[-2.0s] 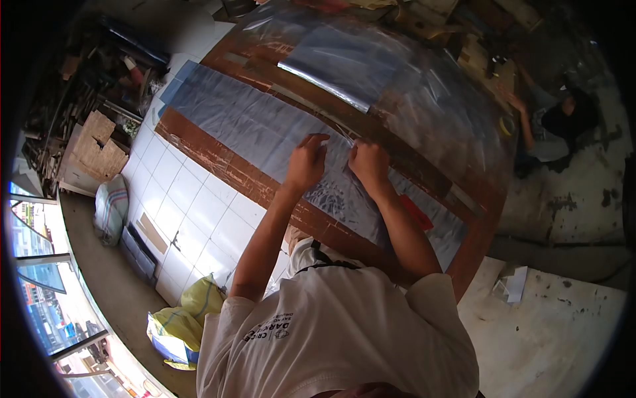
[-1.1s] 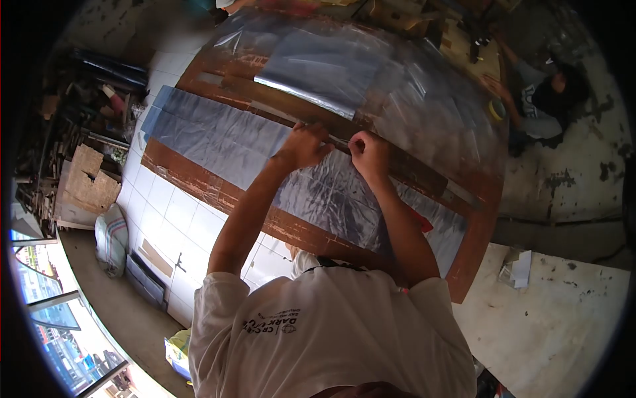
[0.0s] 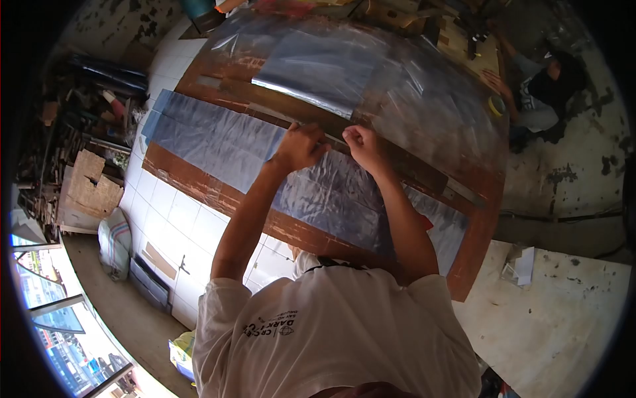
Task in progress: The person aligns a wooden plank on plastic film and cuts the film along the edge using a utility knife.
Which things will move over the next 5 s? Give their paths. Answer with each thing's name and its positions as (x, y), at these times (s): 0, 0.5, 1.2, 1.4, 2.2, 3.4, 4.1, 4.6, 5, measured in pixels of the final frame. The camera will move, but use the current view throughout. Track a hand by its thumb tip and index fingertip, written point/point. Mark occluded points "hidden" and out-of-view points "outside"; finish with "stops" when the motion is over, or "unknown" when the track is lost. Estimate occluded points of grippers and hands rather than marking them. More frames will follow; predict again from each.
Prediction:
left hand: (326, 148)/(321, 143) (328, 147)/(323, 143) (395, 246)/(404, 224) (378, 260)/(394, 241) (400, 266)/(413, 237) (349, 231)/(383, 203) (349, 251)/(368, 221) (308, 202)/(296, 176) (361, 239)/(368, 231)
right hand: (344, 132)/(345, 133) (434, 188)/(429, 199) (388, 215)/(355, 206) (391, 217)/(344, 212) (412, 188)/(389, 166) (360, 262)/(354, 205) (364, 205)/(328, 187) (414, 186)/(359, 160) (436, 207)/(376, 167)

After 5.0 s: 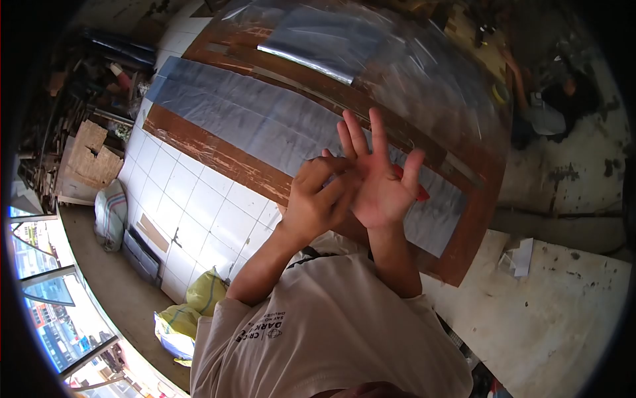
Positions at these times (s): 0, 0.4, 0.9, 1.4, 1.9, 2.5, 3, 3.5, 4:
left hand: (350, 184)/(357, 172) (356, 201)/(365, 189) (359, 202)/(373, 190) (359, 201)/(370, 188) (343, 172)/(347, 156) (371, 204)/(361, 197) outside outside (329, 233)/(339, 228)
right hand: (431, 152)/(369, 110) (443, 162)/(380, 113) unknown

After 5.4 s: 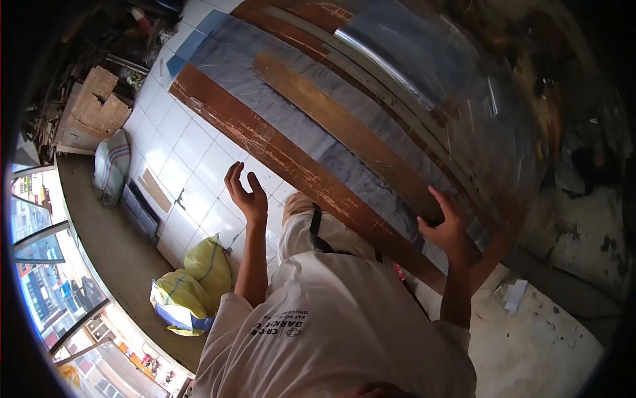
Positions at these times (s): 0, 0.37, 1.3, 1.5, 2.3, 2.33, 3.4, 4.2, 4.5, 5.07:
long wooden plank: (356, 137) (353, 156) (355, 159) (358, 160) (360, 167) (358, 166) (362, 168) stops
red utility knife: (451, 216) (451, 216) (451, 216) (451, 216) (464, 210) (465, 212) (439, 263) (441, 255) stops
left hand: (249, 174)/(241, 164) (360, 126)/(369, 105) (369, 71)/(382, 63) (340, 79)/(353, 59) (311, 145)/(318, 133) (312, 146)/(318, 133) (339, 162)/(352, 145) (362, 167)/(373, 150) (395, 198)/(418, 188) (417, 155)/(440, 149)
right hand: (426, 216)/(431, 187) (397, 219)/(404, 190) (397, 222)/(408, 194) (401, 219)/(411, 194) (457, 208)/(467, 200) (458, 211)/(468, 203) (429, 258)/(444, 238) (443, 251)/(448, 230) (441, 248)/(448, 231) (440, 247)/(448, 230)

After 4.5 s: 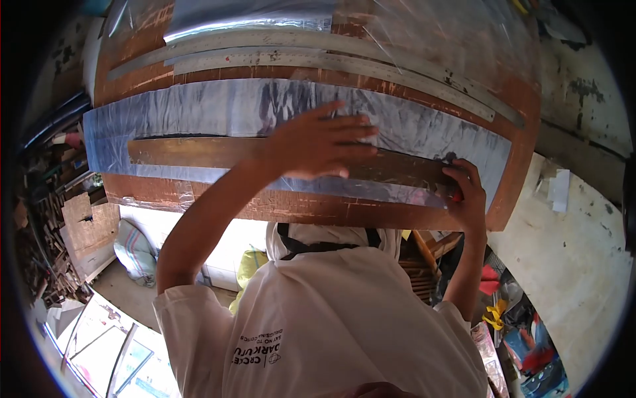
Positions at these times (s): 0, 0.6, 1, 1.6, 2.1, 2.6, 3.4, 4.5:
long wooden plank: (300, 159) (299, 156) (274, 150) (249, 151) (250, 150) (249, 150) (275, 152) (279, 152)
red utility knife: (454, 195) (454, 192) (439, 197) (415, 192) (413, 193) (410, 193) (414, 197) (385, 171)
left hand: (347, 175)/(373, 142) (346, 99)/(372, 73) (192, 115)/(179, 102) (260, 160)/(199, 141) stops
right hand: (448, 193)/(446, 170) (447, 190)/(447, 169) (445, 192)/(432, 165) (422, 179)/(401, 162) (408, 183)/(401, 163) (404, 182)/(400, 164) (402, 188)/(403, 166) (371, 166)/(371, 155)

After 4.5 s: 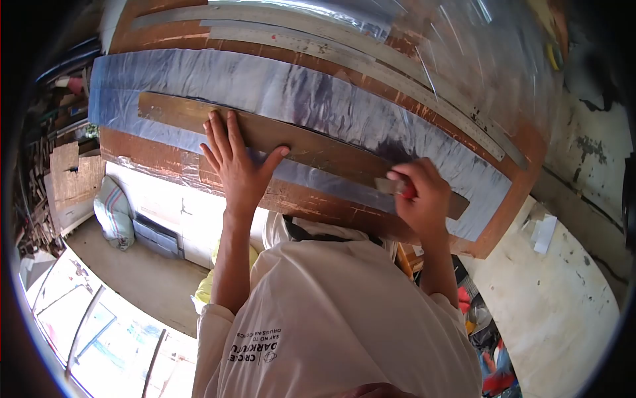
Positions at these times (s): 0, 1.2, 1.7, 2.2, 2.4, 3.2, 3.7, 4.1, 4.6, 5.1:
long wooden plank: (306, 146) (308, 144) (335, 155) (318, 150) (310, 146) (289, 142) (289, 141) (289, 142) (303, 148) (317, 147)
red utility knife: (405, 189) (373, 186) (390, 201) stops
left hand: (287, 150)/(227, 112) (312, 149)/(227, 113) (308, 151)/(227, 111) (313, 149)/(227, 110) (313, 156)/(243, 105) (251, 152)/(253, 112) (253, 153)/(253, 114) (252, 151)/(253, 112) (305, 157)/(234, 118) (336, 162)/(242, 126)
right hand: (393, 181)/(397, 172) (364, 188)/(372, 172) (382, 193)/(386, 165) (386, 200)/(389, 153) (388, 197)/(389, 153) (391, 196)/(387, 154) (389, 194)/(387, 155) (393, 196)/(388, 154) (387, 198)/(389, 155) (387, 196)/(391, 156)

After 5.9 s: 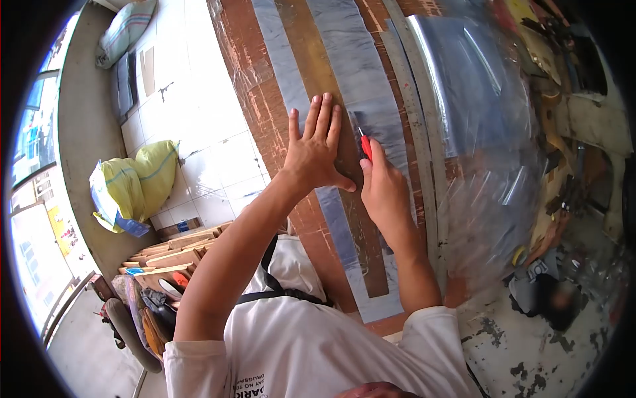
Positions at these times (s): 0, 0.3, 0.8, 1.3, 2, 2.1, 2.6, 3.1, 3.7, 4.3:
red utility knife: (366, 145) (360, 146) (364, 160) (373, 198) (367, 139) (362, 137) (357, 140) (366, 170) (385, 178) (360, 139)
right hand: (362, 161)/(371, 139) (356, 168)/(365, 150) (364, 187)/(373, 171) (374, 219)/(381, 207) (367, 164)/(376, 153) (363, 163)/(372, 152) (358, 165)/(366, 152) (370, 201)/(377, 188) (382, 205)/(390, 194) (359, 163)/(369, 153)

